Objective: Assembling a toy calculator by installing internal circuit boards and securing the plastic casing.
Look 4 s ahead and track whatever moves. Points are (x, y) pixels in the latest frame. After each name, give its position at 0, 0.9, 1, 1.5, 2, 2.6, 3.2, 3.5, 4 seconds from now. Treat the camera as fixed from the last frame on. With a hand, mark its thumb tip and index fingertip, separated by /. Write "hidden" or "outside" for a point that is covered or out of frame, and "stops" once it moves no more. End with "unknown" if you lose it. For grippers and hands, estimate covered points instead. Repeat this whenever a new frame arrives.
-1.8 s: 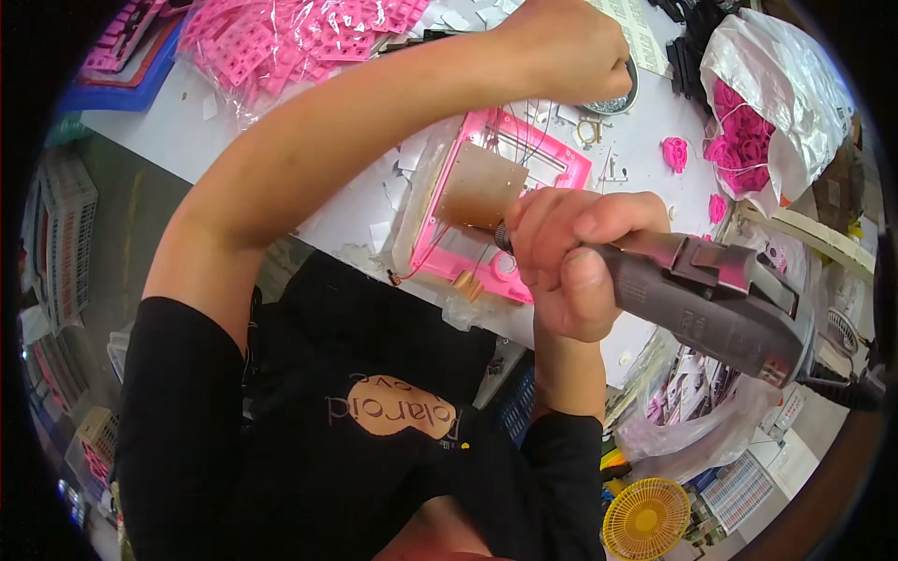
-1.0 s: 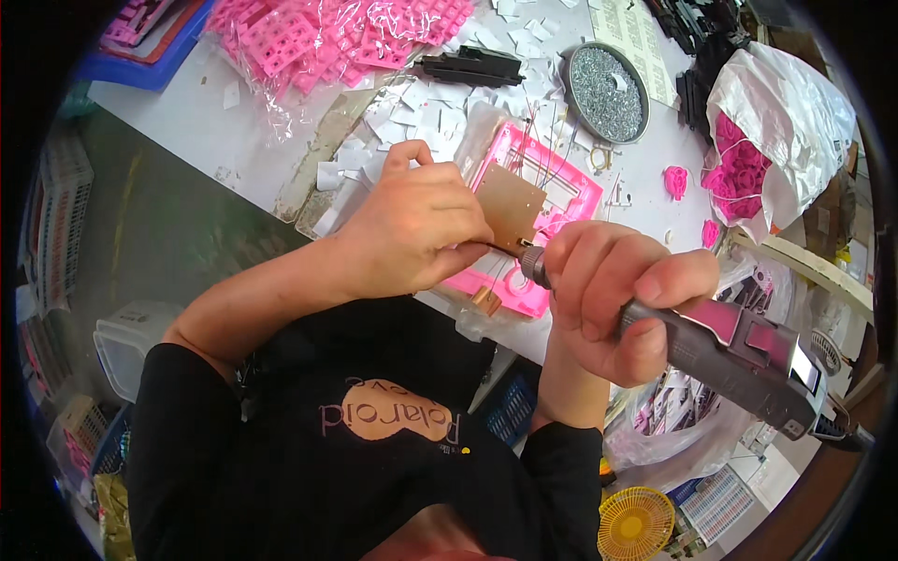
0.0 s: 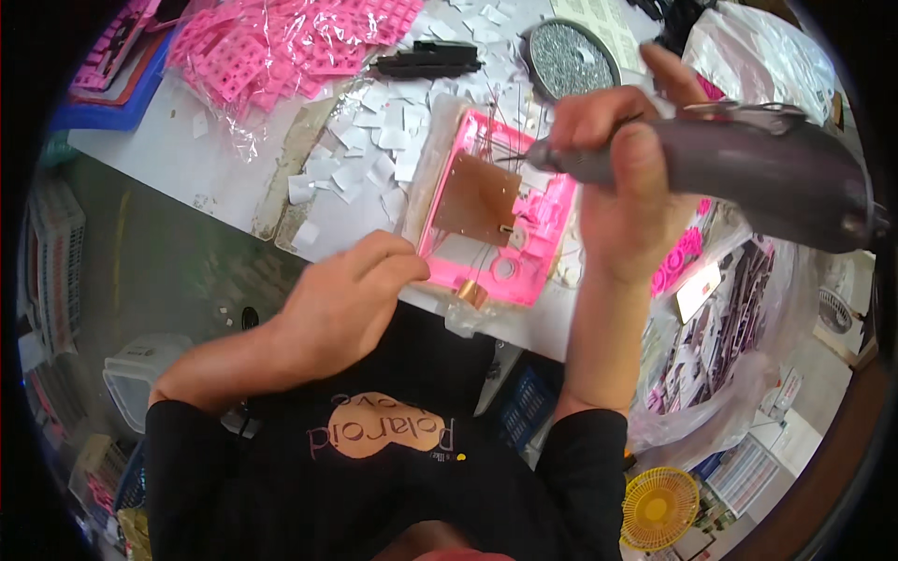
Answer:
gray electric screwdriver: (716, 168) (760, 146) stops
small copper-colored solar cell with wires: (471, 293) (473, 249) (464, 234) (464, 231) (474, 228) stops
left hand: (383, 292)/(415, 271) (434, 253)/(455, 241) (429, 235)/(443, 220) (439, 239)/(447, 229) (437, 238)/(449, 229) (444, 235)/(448, 231) (453, 237)/(451, 231) (453, 241)/(450, 234) (449, 241)/(446, 240)
right hand: (630, 136)/(637, 51) (473, 234)/(461, 218) (476, 232)/(468, 217) (475, 239)/(475, 225) (484, 234)/(482, 224) (480, 232)/(480, 224) (477, 243)/(486, 230) (471, 250)/(481, 233) (469, 251)/(479, 235)

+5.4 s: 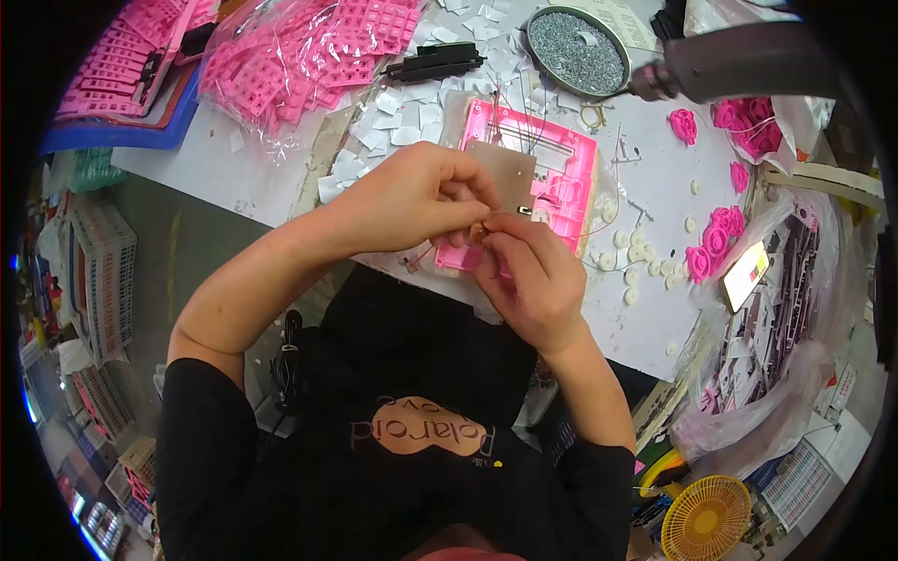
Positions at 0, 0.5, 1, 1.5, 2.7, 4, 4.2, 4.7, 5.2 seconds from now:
left hand: (481, 217)/(486, 207) (475, 220)/(483, 199) (472, 225)/(477, 207) (426, 190)/(427, 134) (482, 248)/(486, 237) (497, 301)/(544, 282) (499, 301)/(542, 281) (490, 105)/(476, 82) (537, 127)/(544, 115)
right hand: (487, 251)/(491, 237) (493, 247)/(497, 225) (488, 254)/(489, 233) (497, 275)/(486, 242) (519, 262)/(520, 229) (559, 303)/(557, 285) (569, 220)/(572, 210) (541, 140)/(545, 146) (510, 202)/(496, 182)

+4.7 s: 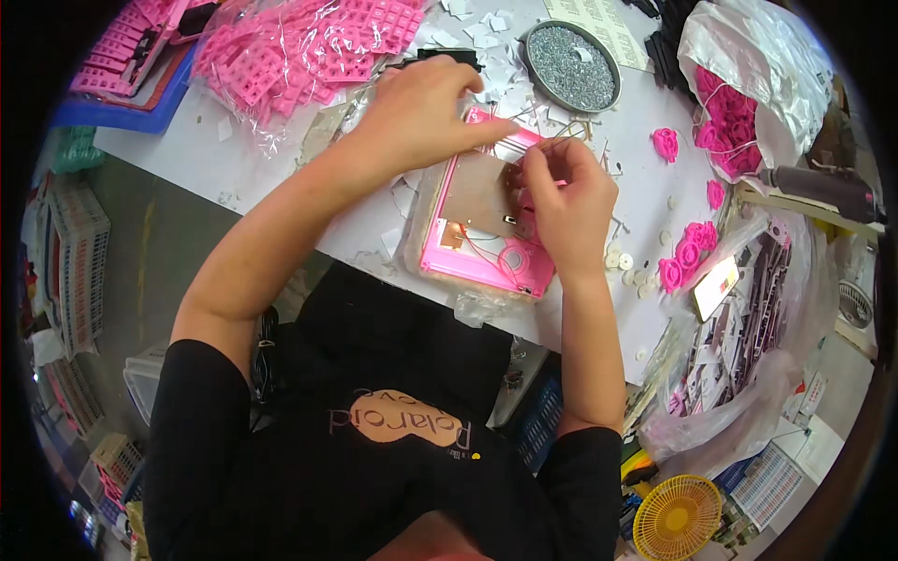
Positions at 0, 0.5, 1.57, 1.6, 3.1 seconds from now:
left hand: (486, 113)/(474, 89) (530, 139)/(537, 127) (521, 173)/(520, 165) (518, 173)/(518, 166) (518, 161)/(513, 153)
right hand: (532, 151)/(535, 157) (498, 209)/(486, 189) (532, 225)/(539, 219) (532, 223)/(540, 219) (530, 219)/(533, 187)

